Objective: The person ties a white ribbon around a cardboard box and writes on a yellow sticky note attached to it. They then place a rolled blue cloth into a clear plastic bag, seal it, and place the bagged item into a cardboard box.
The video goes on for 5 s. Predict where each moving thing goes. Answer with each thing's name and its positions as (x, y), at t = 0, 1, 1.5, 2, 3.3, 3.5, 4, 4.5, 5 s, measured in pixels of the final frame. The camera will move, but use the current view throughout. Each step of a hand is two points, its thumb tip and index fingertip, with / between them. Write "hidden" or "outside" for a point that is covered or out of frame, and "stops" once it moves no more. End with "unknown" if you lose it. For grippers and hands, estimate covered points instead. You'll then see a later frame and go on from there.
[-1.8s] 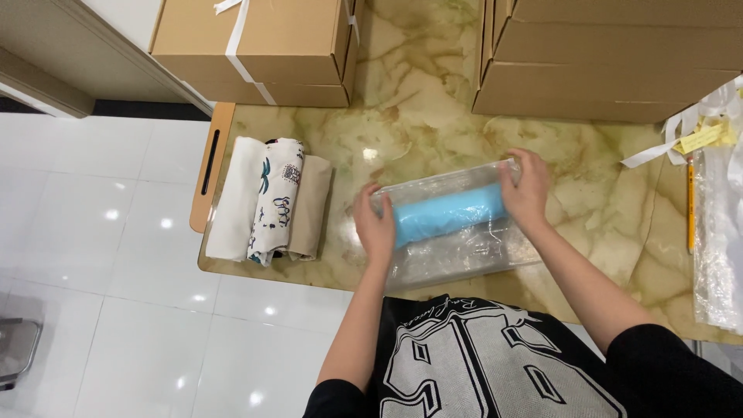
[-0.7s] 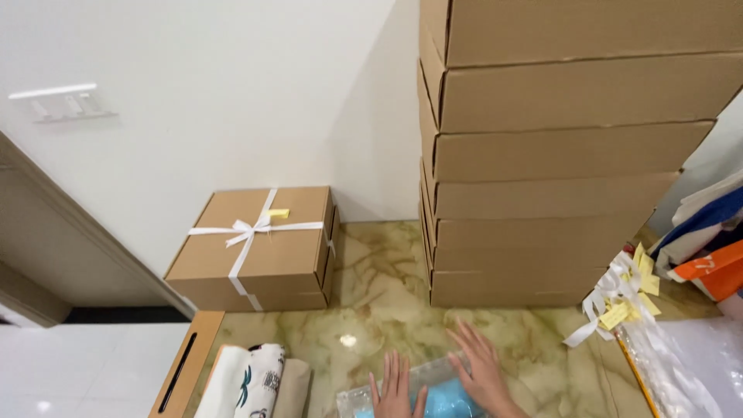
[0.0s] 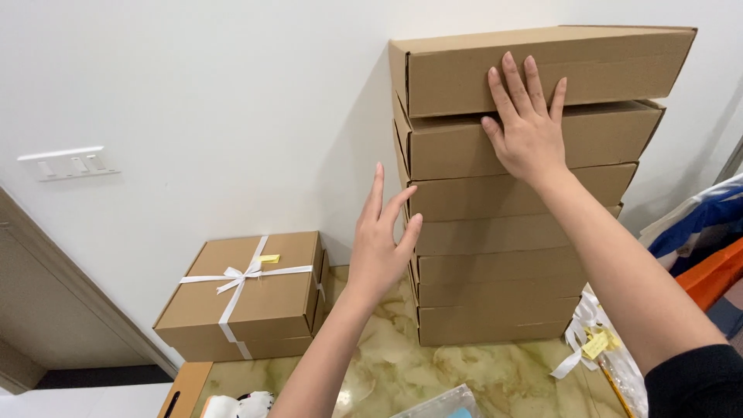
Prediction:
brown cardboard box with hinged lid: (540, 67) (596, 125) outside outside outside outside outside outside outside
left hand: (417, 218)/(416, 190) (440, 167)/(427, 149) (639, 260)/(595, 198) (607, 412)/(563, 370) outside outside outside outside outside
right hand: (484, 118)/(492, 71) (606, 197)/(613, 166) outside outside outside outside (683, 302)/(667, 313) (646, 288)/(624, 298) (634, 288)/(608, 273)

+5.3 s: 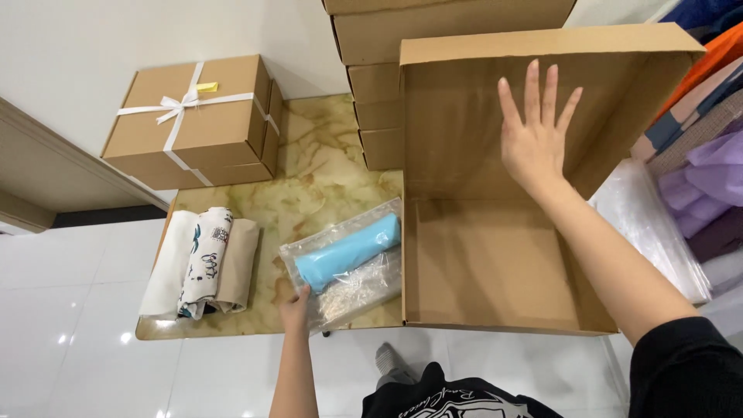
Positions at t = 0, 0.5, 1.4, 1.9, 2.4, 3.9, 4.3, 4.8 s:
clear plastic bag with rolled blue cloth: (348, 260) (321, 277) (312, 287) (315, 286) (303, 255) (487, 259) (487, 259) (425, 248)
brown cardboard box with hinged lid: (493, 221) (488, 225) (490, 231) (490, 231) (490, 231) (490, 231) (489, 226) (427, 215)
left hand: (307, 285)/(307, 293) (272, 313)/(272, 316) (261, 315)/(263, 320) (262, 308)/(267, 313) (239, 275)/(247, 279) (407, 256)/(405, 235) (400, 269)/(393, 258) (344, 265)/(341, 252)
right hand: (516, 122)/(501, 80) (483, 173)/(484, 141) (376, 249)/(376, 247) (380, 249)/(384, 244) (363, 217)/(366, 221) (603, 186)/(600, 173) (596, 147)/(606, 127) (525, 163)/(528, 143)

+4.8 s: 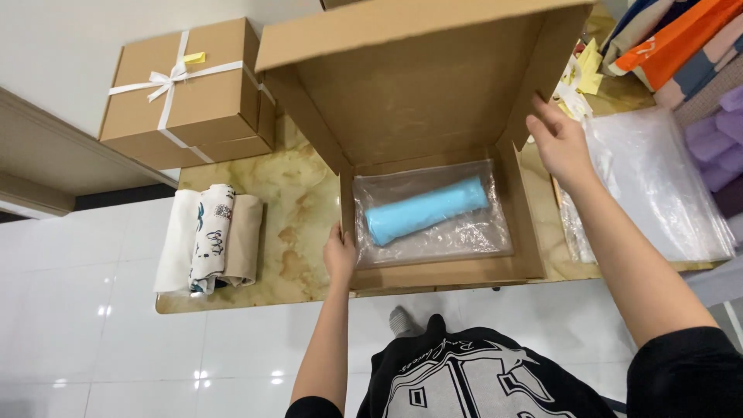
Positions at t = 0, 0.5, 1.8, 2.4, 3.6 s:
clear plastic bag with rolled blue cloth: (428, 214) (427, 229) hidden hidden hidden
brown cardboard box with hinged lid: (430, 180) (440, 200) (438, 220) (440, 202) (414, 104)
left hand: (346, 235)/(344, 222) (337, 230)/(344, 227) (341, 240)/(348, 234) (330, 229)/(327, 210) (266, 112)/(289, 116)
right hand: (531, 118)/(535, 96) (552, 187)/(553, 193) (532, 215)/(527, 220) (559, 185)/(529, 194) (585, 60)/(545, 76)

